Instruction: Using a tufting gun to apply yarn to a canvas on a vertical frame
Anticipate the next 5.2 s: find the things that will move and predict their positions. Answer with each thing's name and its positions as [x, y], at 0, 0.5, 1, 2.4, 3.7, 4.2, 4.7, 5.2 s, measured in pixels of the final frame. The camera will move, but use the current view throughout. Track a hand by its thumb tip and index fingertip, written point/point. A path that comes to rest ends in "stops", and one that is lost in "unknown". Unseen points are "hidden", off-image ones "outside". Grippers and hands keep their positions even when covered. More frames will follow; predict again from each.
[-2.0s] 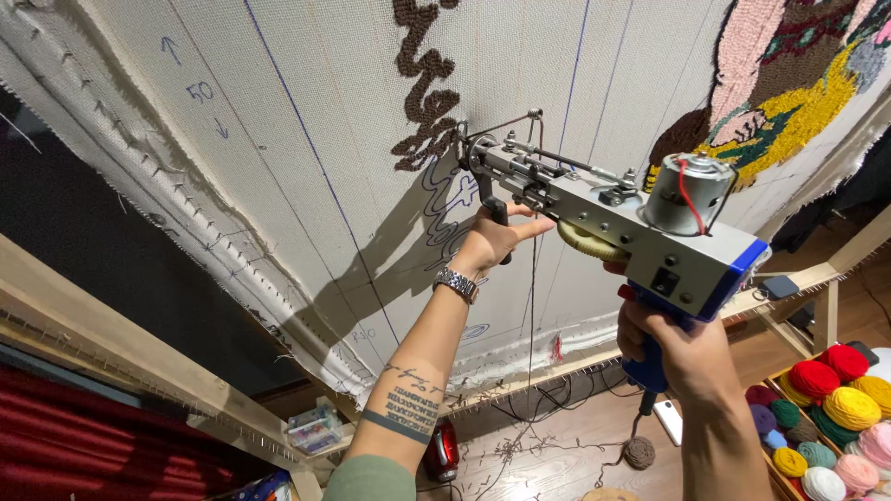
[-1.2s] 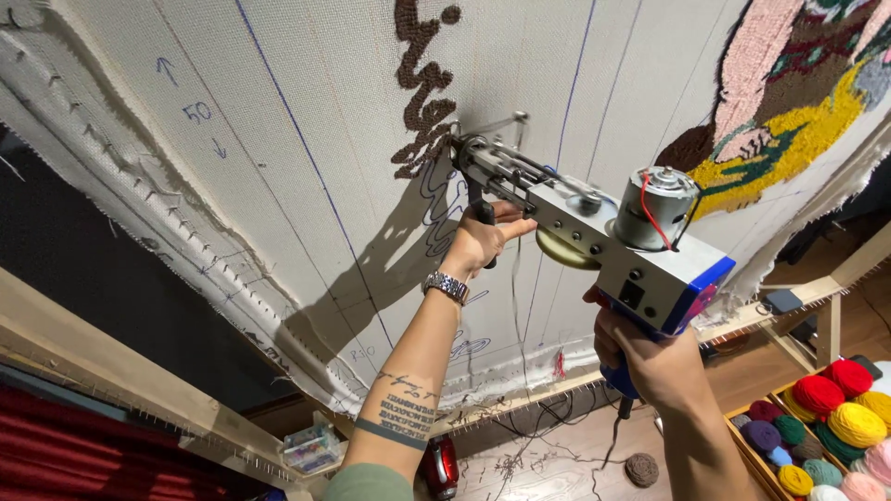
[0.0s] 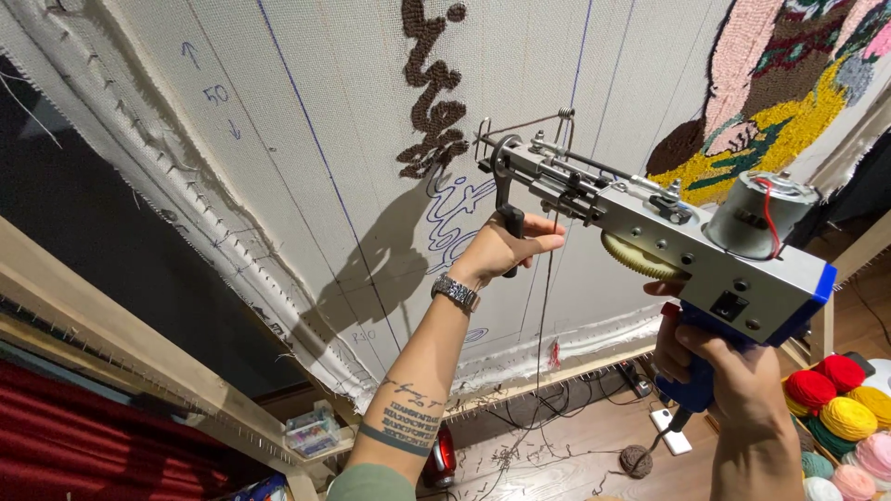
silver and blue tufting gun: [685, 252] [663, 251] [625, 235] [608, 219] [482, 271] [436, 288] [436, 304] [428, 314]
left hand: [561, 240]/[565, 235] [557, 243]/[561, 236] [545, 226]/[547, 221] [539, 207]/[533, 205] [396, 299]/[412, 311] [353, 308]/[367, 324] [355, 319]/[370, 323] [350, 326]/[358, 343]
right hand: [678, 331]/[652, 292] [657, 327]/[632, 288] [623, 306]/[606, 279] [604, 274]/[586, 250] [573, 176]/[543, 168] [456, 188]/[461, 146] [450, 194]/[451, 164] [441, 203]/[443, 161]

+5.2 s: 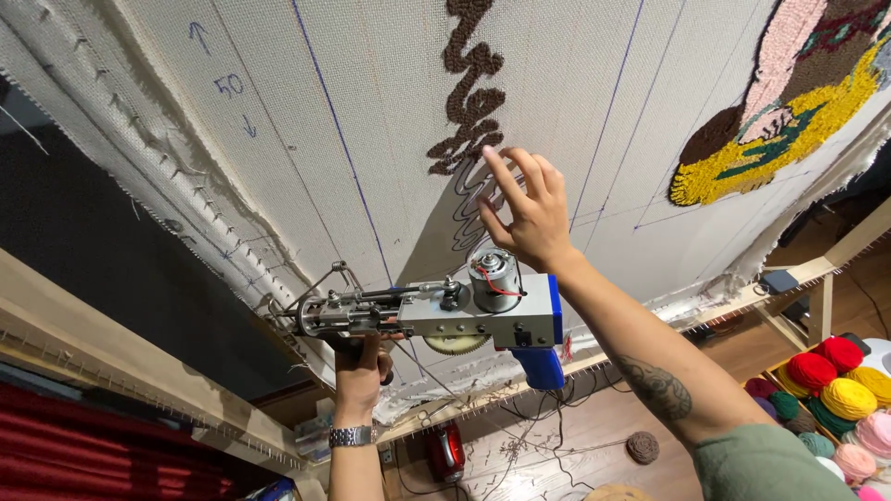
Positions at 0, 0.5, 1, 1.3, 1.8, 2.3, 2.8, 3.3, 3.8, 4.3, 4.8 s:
silver and blue tufting gun: [457, 316] [458, 317] [458, 325] [463, 325] [466, 326] [469, 331] [468, 337] stops
left hand: [374, 333]/[383, 350] [379, 339]/[380, 357] [376, 342]/[380, 364] [379, 342]/[381, 366] [380, 340]/[380, 368] [383, 345]/[388, 361] [351, 352]/[381, 355] [370, 352]/[384, 353] [376, 352]/[389, 370] [340, 355]/[381, 355] [366, 352]/[384, 356]
right hand: [481, 198]/[487, 151] [480, 160]/[483, 155] [485, 157]/[491, 162] [498, 162]/[499, 168] [497, 168]/[499, 174] [493, 198]/[495, 201] [482, 162]/[483, 162] [493, 172]/[492, 173] [487, 187]/[481, 176] [467, 163]/[469, 166] [472, 171]/[476, 175]

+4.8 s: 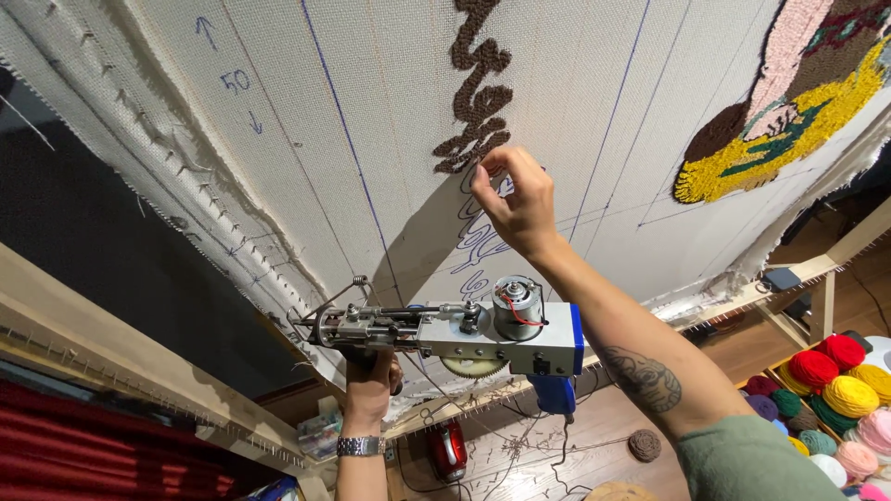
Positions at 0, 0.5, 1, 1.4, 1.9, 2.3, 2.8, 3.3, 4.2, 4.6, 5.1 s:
silver and blue tufting gun: [476, 340] [478, 341] [479, 343] [480, 342] [480, 341] [480, 341] [480, 346] [480, 344] [674, 331] [764, 406] [740, 382]
left hand: [371, 351]/[388, 355] [349, 355]/[389, 353] [390, 354]/[391, 357] [389, 354]/[394, 358] [376, 353]/[399, 365] [384, 354]/[395, 361] [383, 354]/[394, 373] [374, 357]/[390, 357] [539, 311]/[545, 309] [606, 360]/[608, 372] [594, 352]/[592, 351]
right hand: [480, 169]/[484, 173] [479, 185]/[484, 185] [475, 163]/[480, 165] [483, 172]/[487, 176] [485, 180]/[481, 165] [484, 193]/[480, 161] [464, 210]/[461, 158] [478, 219]/[471, 177] [699, 414]/[709, 420] outside/[778, 472] [768, 482]/[746, 451]

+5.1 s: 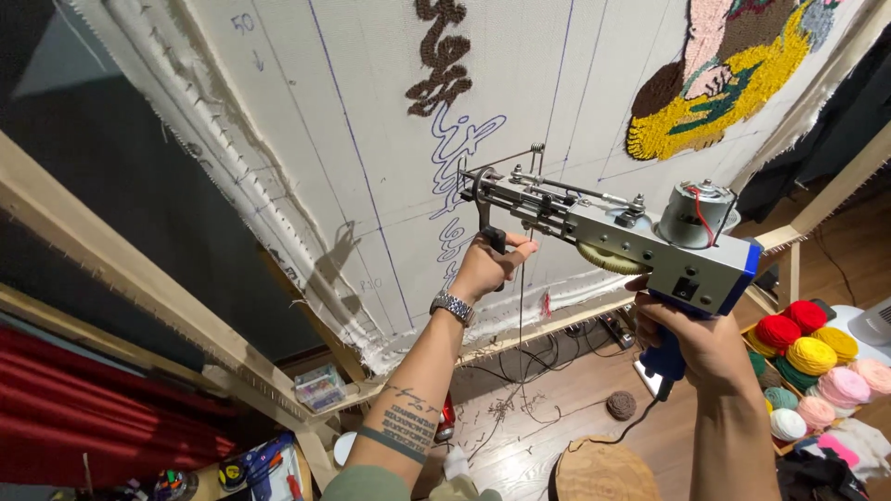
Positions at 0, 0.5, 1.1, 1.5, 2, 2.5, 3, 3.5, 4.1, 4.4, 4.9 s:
silver and blue tufting gun: [633, 248] [588, 222] [563, 210] [558, 209] [549, 205] [527, 200] [507, 198] [515, 192] [552, 205] [566, 213] [582, 211]
left hand: [534, 245]/[534, 248] [516, 207]/[512, 204] [504, 204]/[492, 195] [502, 205]/[490, 196] [500, 198]/[488, 191] [479, 188]/[473, 189] [473, 183]/[470, 181] [474, 175]/[470, 171] [492, 192]/[492, 187] [500, 195]/[496, 175] [506, 184]/[503, 183]
right hand: [641, 304]/[632, 291] [588, 282]/[591, 268] [559, 260]/[561, 253] [553, 252]/[556, 246] [543, 249]/[543, 242] [503, 238]/[500, 238] [498, 235]/[501, 230] [498, 231]/[499, 237] [537, 240]/[541, 247] [553, 256]/[553, 264] [566, 260]/[563, 258]

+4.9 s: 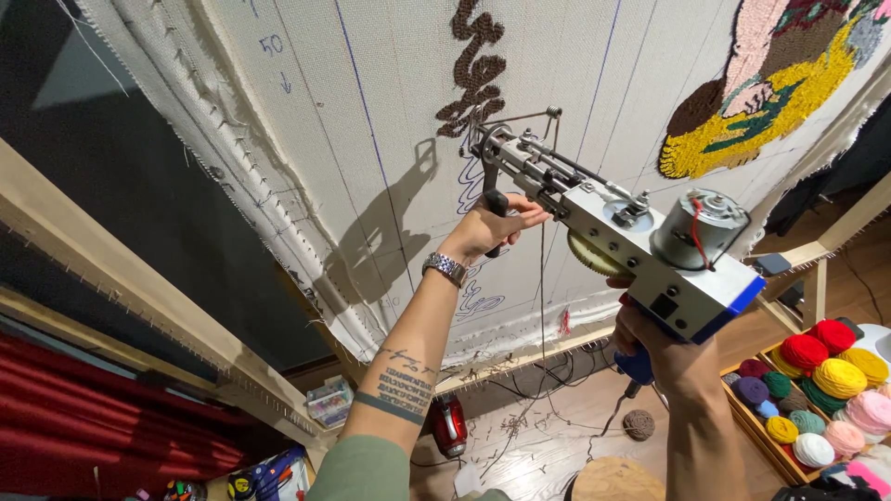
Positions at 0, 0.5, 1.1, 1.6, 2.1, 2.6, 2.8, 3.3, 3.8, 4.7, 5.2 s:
silver and blue tufting gun: [631, 250] [615, 253] [601, 246] [576, 233] [555, 219] [559, 208] [568, 214] [622, 244] [642, 247] stops
left hand: [543, 216]/[538, 212] [536, 243]/[535, 238] [525, 245]/[524, 241] [526, 229]/[518, 222] [508, 204]/[501, 197] [512, 186]/[503, 179] [514, 198]/[507, 189] [539, 226]/[539, 219] [545, 221]/[546, 217] [468, 162]/[472, 163] [467, 150]/[465, 151]
right hand: [616, 308]/[614, 306] [608, 306]/[608, 304] [595, 305]/[594, 306] [576, 287]/[577, 293] [547, 267]/[549, 277] [552, 258]/[545, 259] [561, 262]/[557, 266] [614, 305]/[612, 302] [632, 306]/[623, 301] [640, 306]/[626, 278] [642, 309]/[632, 280]

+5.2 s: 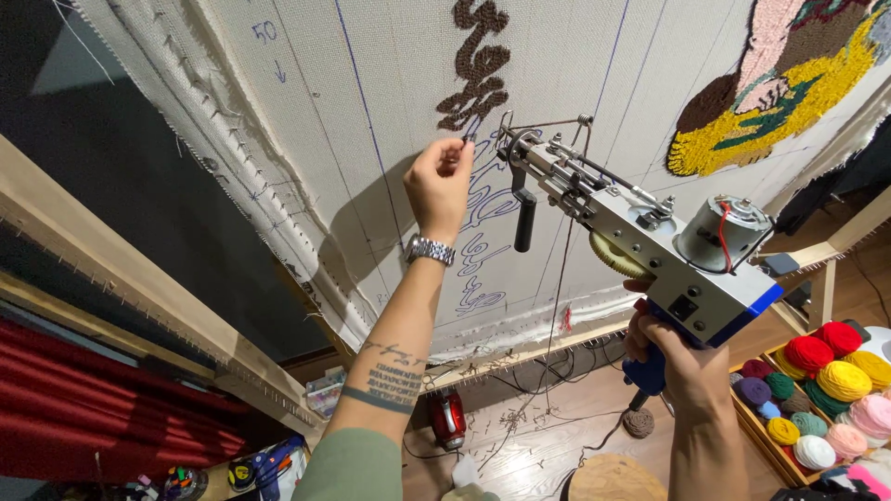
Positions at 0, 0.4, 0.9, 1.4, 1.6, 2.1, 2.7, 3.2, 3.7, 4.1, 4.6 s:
silver and blue tufting gun: [650, 253] [653, 257] [628, 259] [612, 257] [610, 255] [599, 249] [565, 222] [562, 214] [563, 211] [570, 211] [622, 236]
left hand: [469, 147]/[467, 148] [459, 133]/[459, 138] [542, 242]/[532, 249] [540, 236]/[533, 230] [538, 235]/[531, 229] [534, 231]/[530, 226] [513, 209]/[506, 204] [511, 200]/[505, 193] [512, 203]/[504, 192] [519, 197]/[510, 187] [538, 218]/[547, 216]
right hand: [646, 318]/[636, 287] [645, 320]/[635, 289] [624, 319]/[615, 290] [610, 317]/[605, 313] [608, 317]/[604, 311] [593, 308]/[591, 302] [553, 276]/[558, 285] [549, 259]/[551, 270] [551, 267]/[551, 272] [562, 270]/[560, 277] [618, 296]/[605, 264]

